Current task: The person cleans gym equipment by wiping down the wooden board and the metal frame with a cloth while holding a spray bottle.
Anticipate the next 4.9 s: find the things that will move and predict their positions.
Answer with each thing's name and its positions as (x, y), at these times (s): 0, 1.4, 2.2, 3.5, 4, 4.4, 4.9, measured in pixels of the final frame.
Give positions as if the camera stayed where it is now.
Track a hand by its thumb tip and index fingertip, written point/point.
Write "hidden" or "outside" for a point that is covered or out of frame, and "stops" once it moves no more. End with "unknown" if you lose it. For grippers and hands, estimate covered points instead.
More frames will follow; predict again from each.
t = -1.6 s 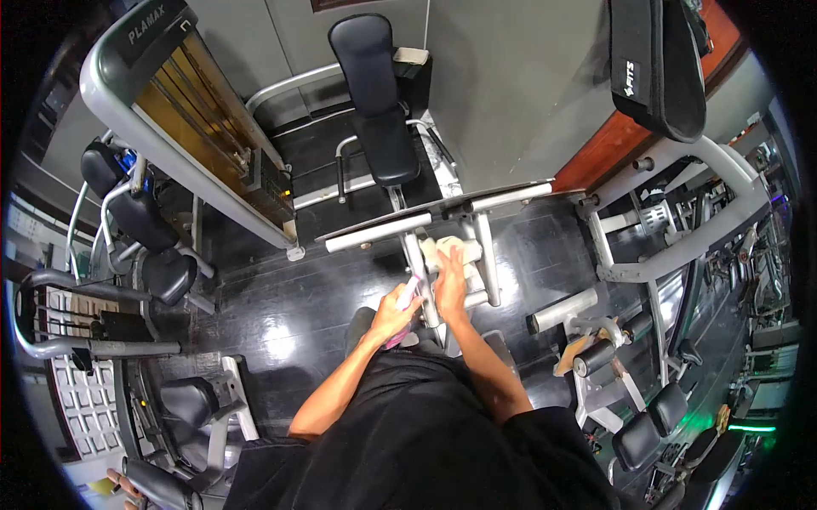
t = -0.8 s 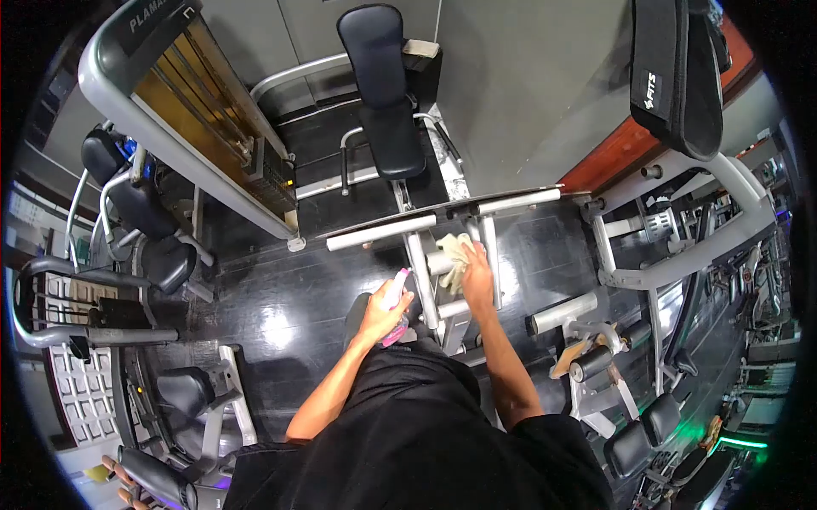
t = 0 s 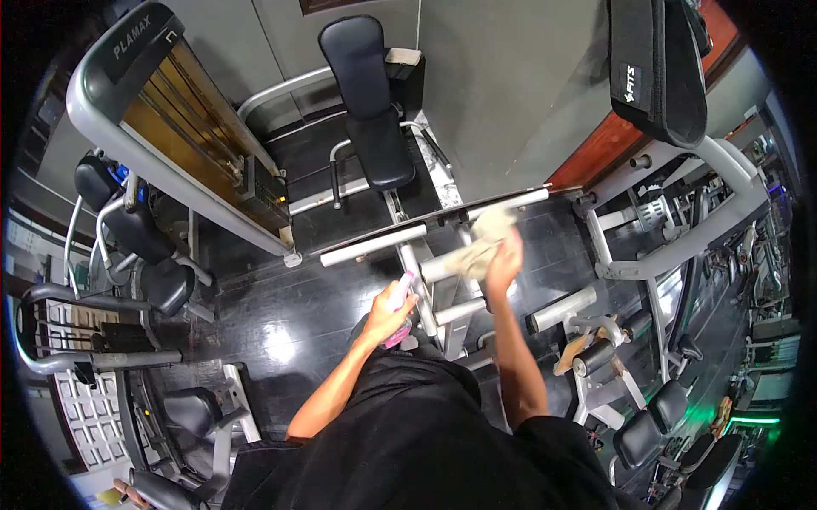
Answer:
beige cloth: (483, 245) (478, 261) (445, 268) (466, 286) (442, 304) (437, 303) (428, 300)
pink spray bottle: (400, 306) (398, 312) (384, 315) (375, 324) (371, 331) (363, 332) (365, 327)
left hand: (416, 297)/(410, 297) (415, 306)/(409, 305) (400, 308)/(395, 306) (389, 314)/(385, 312) (386, 321)/(382, 318) (376, 322)/(372, 319) (378, 318)/(375, 316)
right hand: (500, 242)/(507, 229) (488, 281)/(478, 259) (439, 280)/(426, 265) (473, 296)/(467, 282) (442, 297)/(437, 294) (451, 307)/(452, 302) (436, 286)/(435, 276)

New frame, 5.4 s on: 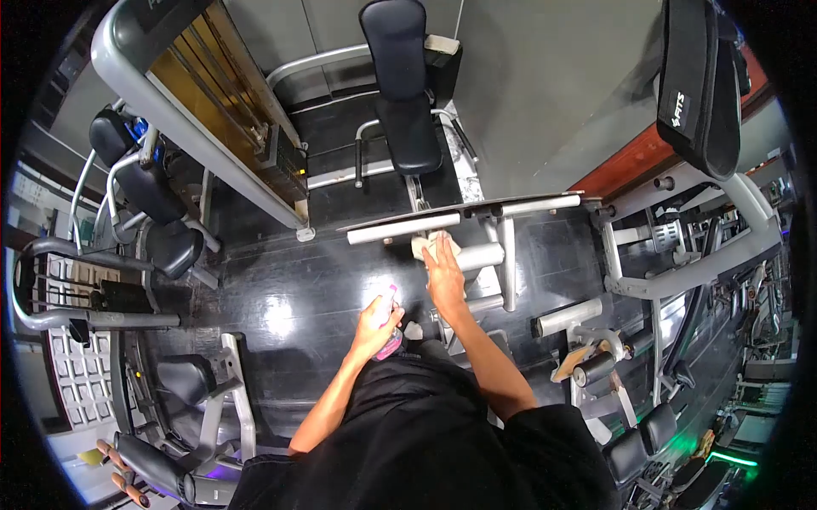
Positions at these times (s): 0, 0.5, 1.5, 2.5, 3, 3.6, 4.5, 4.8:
beige cloth: (431, 246) (435, 333) (437, 259) (473, 267) (494, 272) (504, 239) (539, 272) (507, 261)
pink spray bottle: (387, 317) (387, 317) (370, 328) (364, 337) (374, 324) (400, 320) (410, 311) (409, 312)
left hand: (402, 309)/(398, 308) (404, 308)/(398, 307) (386, 313)/(381, 314) (377, 322)/(373, 321) (389, 314)/(385, 312) (418, 313)/(413, 311) (427, 305)/(423, 302) (428, 304)/(423, 301)
right hand: (434, 269)/(425, 247) (448, 328)/(433, 316) (414, 273)/(414, 270) (430, 319)/(428, 318) (514, 263)/(511, 248) (504, 249)/(501, 225) (537, 279)/(551, 264) (500, 287)/(500, 263)

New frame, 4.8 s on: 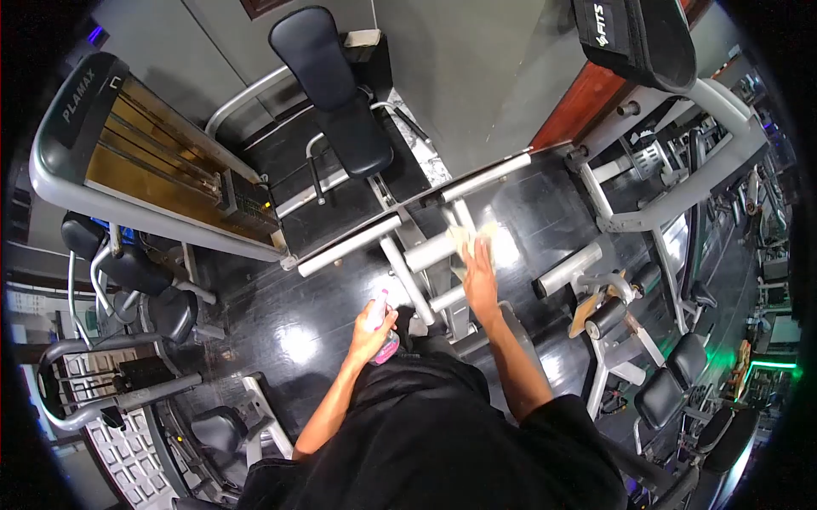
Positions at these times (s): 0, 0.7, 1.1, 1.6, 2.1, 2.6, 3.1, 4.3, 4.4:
beige cloth: (470, 244) (459, 262) (470, 272) (459, 260) (436, 278) (443, 340) (471, 306) (451, 325) (446, 336)
pink spray bottle: (379, 324) (357, 330) (357, 332) (353, 329) (330, 331) (362, 337) (406, 345) (402, 361) (401, 360)
left hand: (395, 312)/(391, 310) (368, 318)/(364, 317) (368, 319)/(364, 319) (366, 319)/(362, 318) (344, 323)/(342, 320) (379, 339)/(376, 334) (419, 351)/(416, 346) (413, 367)/(412, 362) (414, 367)/(413, 361)
right hand: (471, 271)/(462, 248) (474, 259)/(465, 247) (491, 267)/(481, 255) (455, 262)/(474, 255) (437, 283)/(443, 269) (456, 346)/(454, 333) (452, 324)/(456, 312) (456, 336)/(463, 326) (460, 339)/(467, 331)

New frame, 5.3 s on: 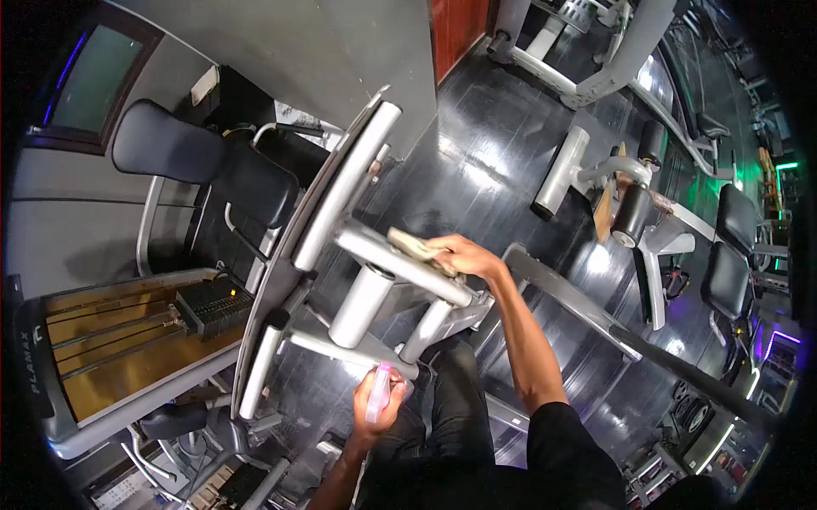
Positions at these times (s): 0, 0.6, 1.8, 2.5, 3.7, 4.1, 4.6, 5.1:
beige cloth: (419, 249) (362, 218) (405, 252) (367, 205) (396, 175) (380, 182) (346, 197) (330, 324)
pink spray bottle: (379, 394) (389, 380) (385, 384) (370, 399) (354, 406) (344, 428) (318, 457) (310, 475)
left hand: (401, 384)/(395, 378) (413, 369)/(407, 363) (408, 374)/(401, 366) (394, 389)/(386, 382) (379, 393)/(368, 388) (363, 417)/(352, 413) (334, 451)/(324, 446) (327, 472)/(317, 469)
right hand: (435, 256)/(421, 246) (381, 231)/(363, 224) (435, 276)/(399, 270) (372, 192)/(364, 174) (385, 175)/(381, 165) (392, 228)/(378, 226) (362, 237)/(348, 217) (327, 347)/(313, 326)

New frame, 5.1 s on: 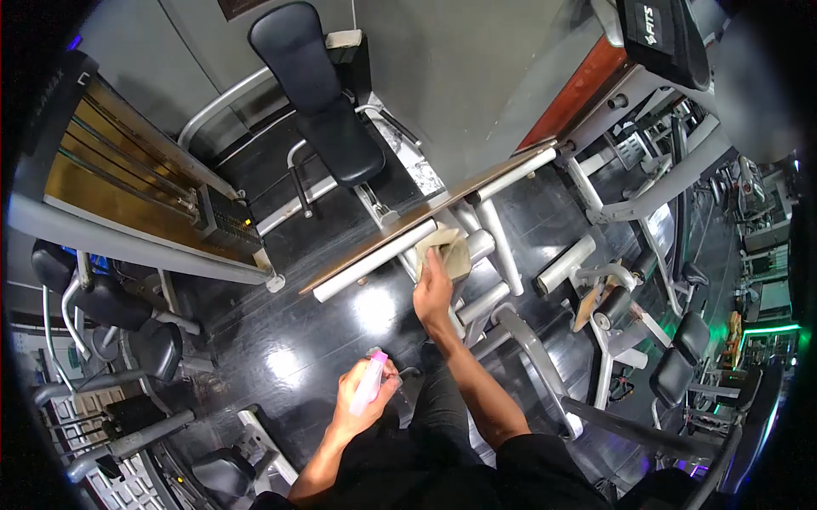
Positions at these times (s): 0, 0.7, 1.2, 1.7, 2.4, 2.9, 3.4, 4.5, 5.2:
beige cloth: (446, 252) (442, 225) (374, 272) (482, 282) (497, 186) (549, 155) (451, 190) (392, 221) (456, 296)
pink spray bottle: (370, 381) (347, 392) (337, 396) (372, 374) (480, 305) (463, 315) (443, 332) (283, 401) (290, 382)
left hand: (395, 380)/(387, 373) (369, 398)/(363, 390) (359, 402)/(354, 394) (393, 387)/(389, 375) (502, 301)/(497, 292) (481, 307)/(474, 300) (460, 323)/(454, 317) (293, 389)/(288, 384) (307, 384)/(303, 378)
right hand: (427, 271)/(427, 249) (423, 251)/(426, 226) (391, 300)/(366, 279) (513, 270)/(513, 254) (489, 202)/(492, 185) (560, 149)/(558, 143) (466, 210)/(455, 180) (417, 213)/(408, 184) (468, 279)/(474, 261)

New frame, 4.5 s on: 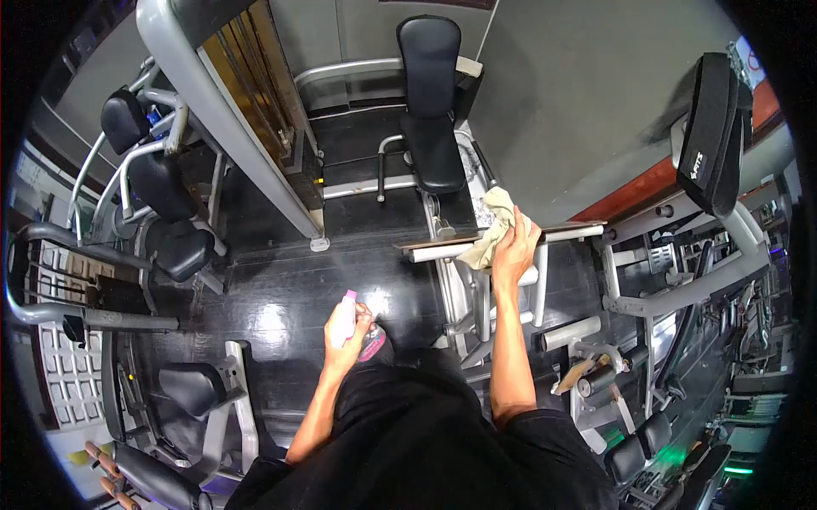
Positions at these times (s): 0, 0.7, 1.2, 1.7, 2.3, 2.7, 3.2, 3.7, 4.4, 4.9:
beige cloth: (492, 227) (501, 302) (502, 320) (497, 315) (437, 387) (404, 423) (426, 411) (501, 354) (507, 335) (475, 365)
pink spray bottle: (352, 323) (365, 310) (401, 321) (416, 339) (442, 353) (459, 361) (476, 356) (475, 351) (434, 378) (420, 363)
left hand: (367, 315)/(363, 310) (379, 316)/(376, 311) (417, 325)/(416, 317) (424, 349)/(425, 341) (448, 361)/(447, 356) (465, 367)/(460, 362) (481, 362)/(477, 357) (480, 357)/(476, 353) (440, 383)/(440, 380) (425, 369)/(425, 365)
right hand: (509, 229)/(513, 208) (515, 292)/(523, 281) (504, 322)/(514, 312) (493, 334)/(504, 320) (449, 399)/(453, 394) (412, 435)/(418, 430) (436, 422)/(440, 418) (500, 362)/(507, 357) (489, 344)/(503, 339) (470, 366)/(479, 363)

